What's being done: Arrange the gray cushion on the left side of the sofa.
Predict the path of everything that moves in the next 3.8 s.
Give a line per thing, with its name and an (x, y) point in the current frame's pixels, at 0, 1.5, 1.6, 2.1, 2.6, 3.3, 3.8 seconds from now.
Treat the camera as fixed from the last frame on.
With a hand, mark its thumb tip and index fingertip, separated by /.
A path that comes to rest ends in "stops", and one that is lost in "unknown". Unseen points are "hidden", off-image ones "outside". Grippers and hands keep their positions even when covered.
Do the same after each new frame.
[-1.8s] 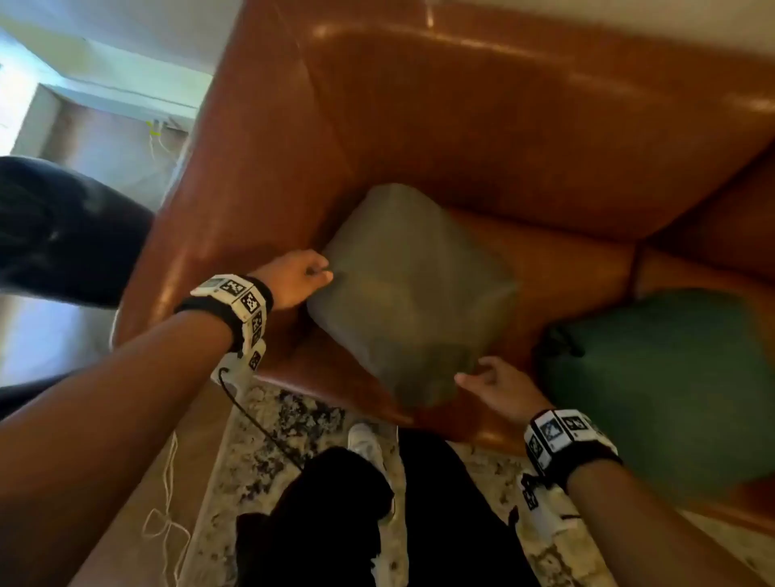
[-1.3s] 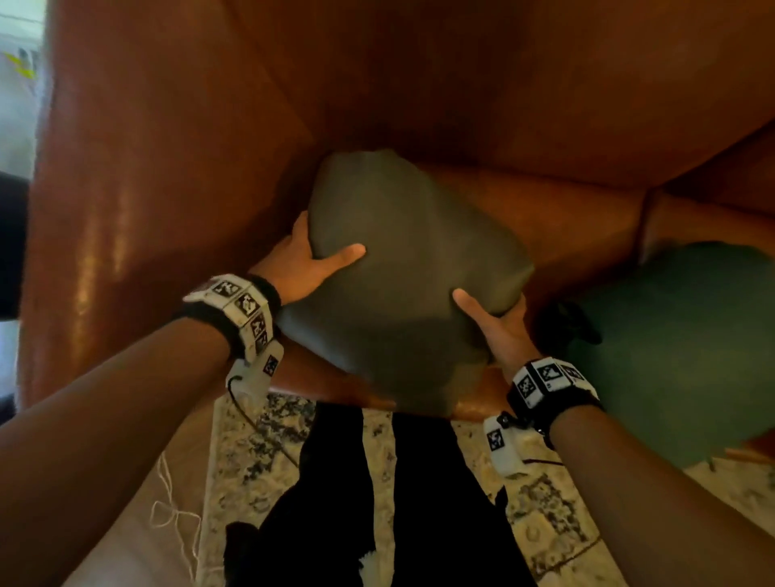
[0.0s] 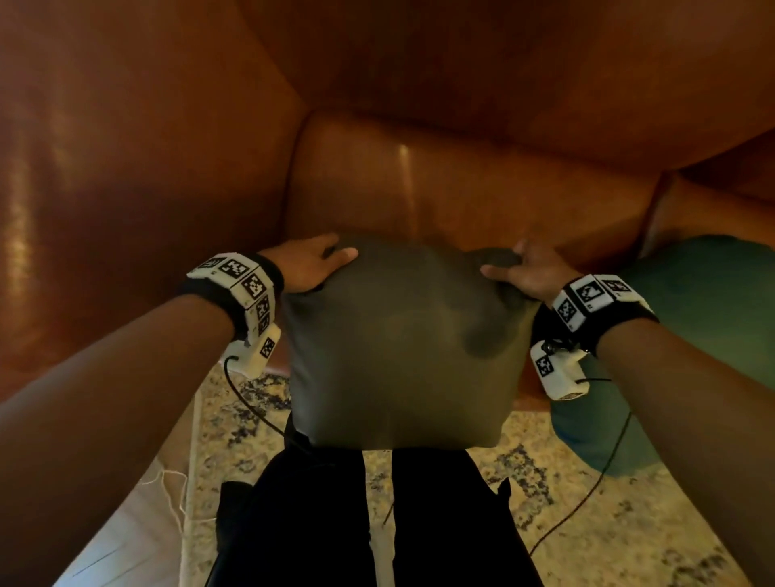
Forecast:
left hand: (357, 250)/(341, 251) (304, 251)/(270, 255) (305, 254)/(272, 265) (316, 288)/(291, 262) (311, 272)/(292, 259) (297, 258)/(283, 224) (278, 238)/(273, 216)
right hand: (474, 266)/(501, 270) (510, 257)/(525, 278) (494, 270)/(512, 285) (493, 288)/(526, 268) (521, 286)/(529, 265) (533, 271)/(543, 242) (526, 270)/(546, 241)

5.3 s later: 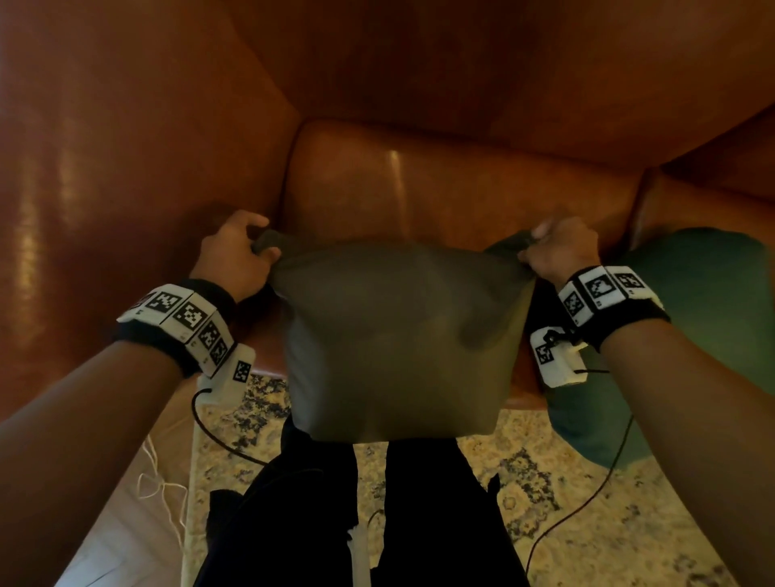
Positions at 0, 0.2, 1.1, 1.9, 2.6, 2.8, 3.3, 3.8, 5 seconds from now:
gray cushion: (401, 339) (402, 338) (405, 329) (414, 244) (413, 232) (413, 231) (414, 235) (407, 241) (410, 254)
left hand: (278, 249)/(266, 221) (284, 250)/(267, 218) (320, 240)/(283, 229) (316, 218)/(289, 200) (297, 302)/(305, 287) (301, 299)/(310, 290) (322, 320)/(332, 301) (277, 318)/(285, 311) (297, 340)/(295, 345)
right hand: (526, 250)/(536, 234) (520, 258)/(546, 241) (531, 222)/(530, 246) (558, 225)/(530, 253) (476, 332)/(479, 326) (480, 336)/(480, 326) (462, 358)/(516, 306) (488, 367)/(487, 346) (487, 356)/(485, 359)

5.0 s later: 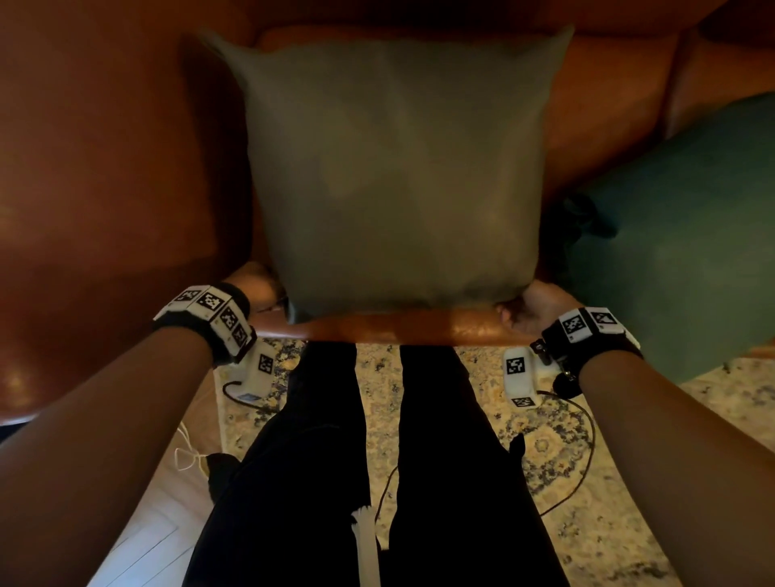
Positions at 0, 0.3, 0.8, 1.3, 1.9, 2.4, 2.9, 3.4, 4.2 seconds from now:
gray cushion: (398, 176) (399, 178) (394, 178) (400, 175) (393, 176) (394, 189) (394, 194) (413, 250) (420, 241)
left hand: (285, 289)/(284, 295) (275, 282)/(277, 283) (268, 288)/(274, 287) (263, 272)/(269, 294) (250, 281)/(262, 308) (272, 325)/(277, 322) (263, 299)/(264, 306) (283, 264)/(280, 261) (323, 209)/(299, 162)
right hand: (500, 285)/(498, 289) (504, 280)/(501, 286) (500, 272)/(494, 276) (510, 287)/(497, 295) (525, 288)/(505, 296) (535, 302)/(524, 299) (538, 291)/(524, 295) (535, 231)/(558, 226) (421, 236)/(476, 207)

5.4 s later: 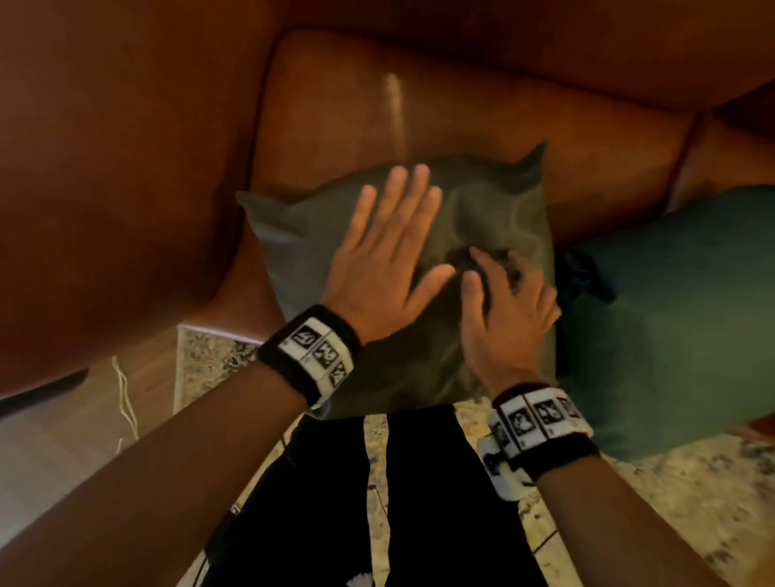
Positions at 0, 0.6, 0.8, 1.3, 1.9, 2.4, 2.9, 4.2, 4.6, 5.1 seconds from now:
gray cushion: (418, 284) (415, 272) (414, 269) (409, 278) (412, 279) (408, 288) (417, 285) (394, 267) (396, 270) (401, 271)
left hand: (442, 261)/(423, 192) (427, 269)/(410, 207) (433, 263)/(417, 202) (424, 270)/(407, 208) (425, 265)/(410, 199) (432, 266)/(416, 202) (431, 253)/(417, 188) (340, 376)/(309, 341) (389, 348)/(353, 299) (383, 316)/(343, 263)
right hand: (469, 276)/(480, 247) (436, 215)/(438, 163) (515, 154)/(547, 111) (489, 175)/(516, 111) (449, 306)/(494, 265) (487, 389)/(537, 363) (472, 376)/(528, 349) (399, 257)/(424, 211) (408, 236)/(431, 187) (410, 234)/(433, 185)

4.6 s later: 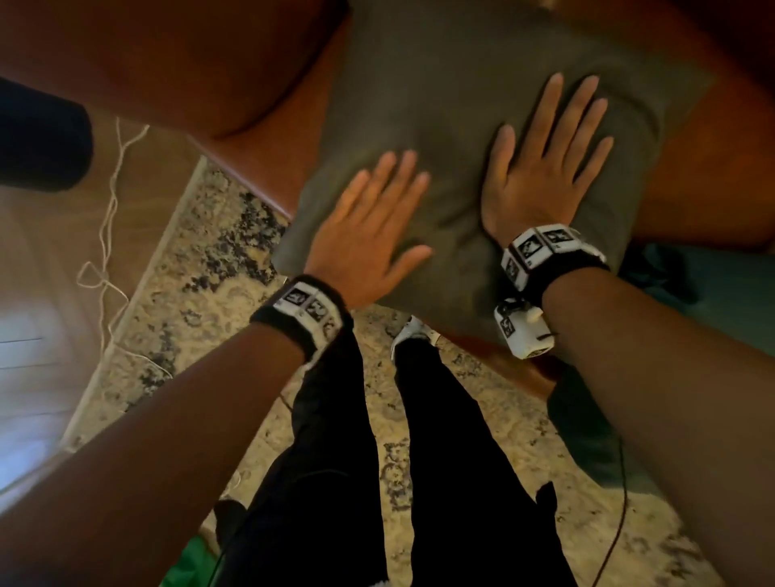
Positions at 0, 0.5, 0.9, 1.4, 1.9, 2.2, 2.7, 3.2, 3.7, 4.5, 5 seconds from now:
gray cushion: (478, 163) (485, 164) (485, 170) (477, 186) outside (476, 191) (480, 195) (465, 178) (463, 183) (475, 176) (461, 185)
left hand: (429, 246)/(416, 174) (449, 195)/(433, 115) (291, 212)/(272, 158) (365, 38)/(367, 70) outside (325, 129)/(325, 136) (369, 167)/(353, 187) (475, 146)/(510, 98) (427, 78)/(426, 8) (461, 212)/(468, 115) (469, 243)/(474, 142)
right hand: (509, 132)/(562, 88) (512, 131)/(565, 86) (517, 140)/(565, 95) (676, 140)/(649, 190) outside (687, 220)/(618, 237) (461, 179)/(520, 126) (430, 189)/(483, 144) (426, 177)/(474, 131) (439, 169)/(471, 124) (594, 165)/(639, 121)

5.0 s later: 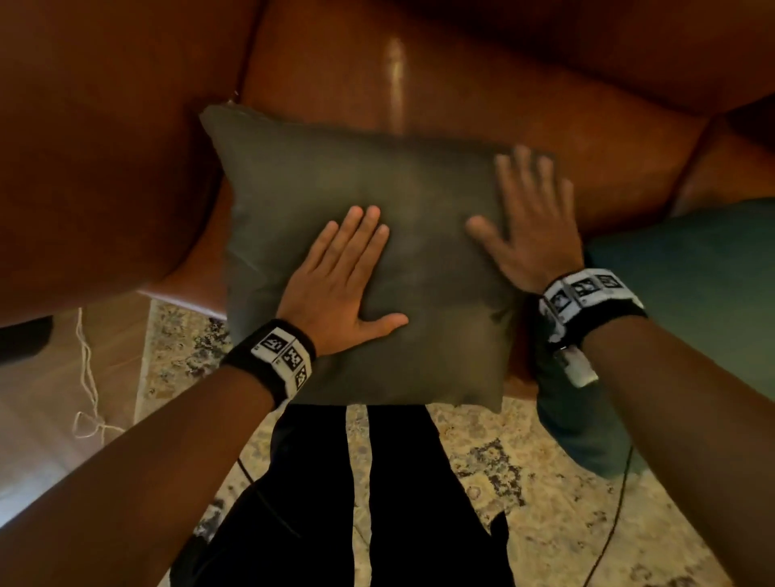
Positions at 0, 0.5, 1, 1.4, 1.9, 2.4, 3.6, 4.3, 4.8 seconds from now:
gray cushion: (373, 264) (371, 265) (378, 259) (379, 273) (373, 275) (371, 273) (352, 281) (366, 263) (377, 262)
left hand: (398, 312)/(370, 226) (391, 302)/(362, 217) (386, 291)/(360, 207) (388, 302)/(362, 222) (379, 290)/(356, 209) (385, 308)/(361, 224) (320, 344)/(284, 287) (242, 381)/(228, 350) (260, 368)/(259, 315)
right hand: (477, 212)/(503, 158) (532, 149)/(545, 119) (485, 319)/(518, 286) (441, 414)/(483, 393) (456, 428)/(501, 406) (466, 404)/(504, 393) (372, 255)/(391, 202) (374, 242)/(390, 189) (373, 244)/(389, 190)

